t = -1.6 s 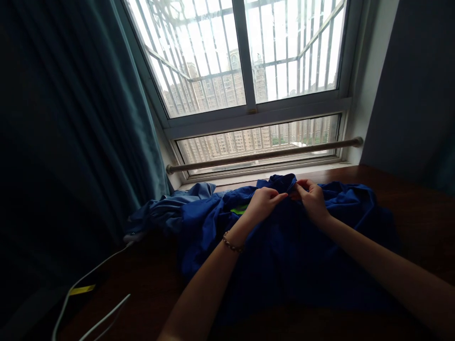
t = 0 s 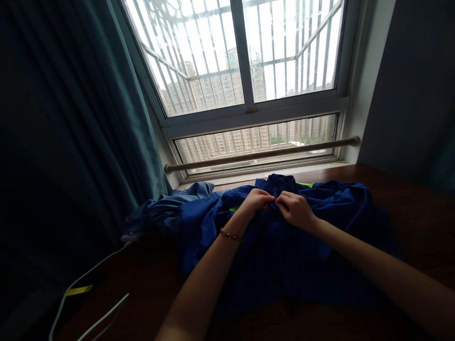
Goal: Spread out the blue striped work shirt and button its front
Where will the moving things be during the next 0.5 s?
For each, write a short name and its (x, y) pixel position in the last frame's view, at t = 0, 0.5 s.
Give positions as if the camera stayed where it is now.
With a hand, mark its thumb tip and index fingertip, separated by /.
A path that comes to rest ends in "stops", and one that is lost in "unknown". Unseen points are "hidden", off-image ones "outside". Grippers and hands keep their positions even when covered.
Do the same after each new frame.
right hand: (279, 203)/(277, 206) (281, 200)/(283, 199)

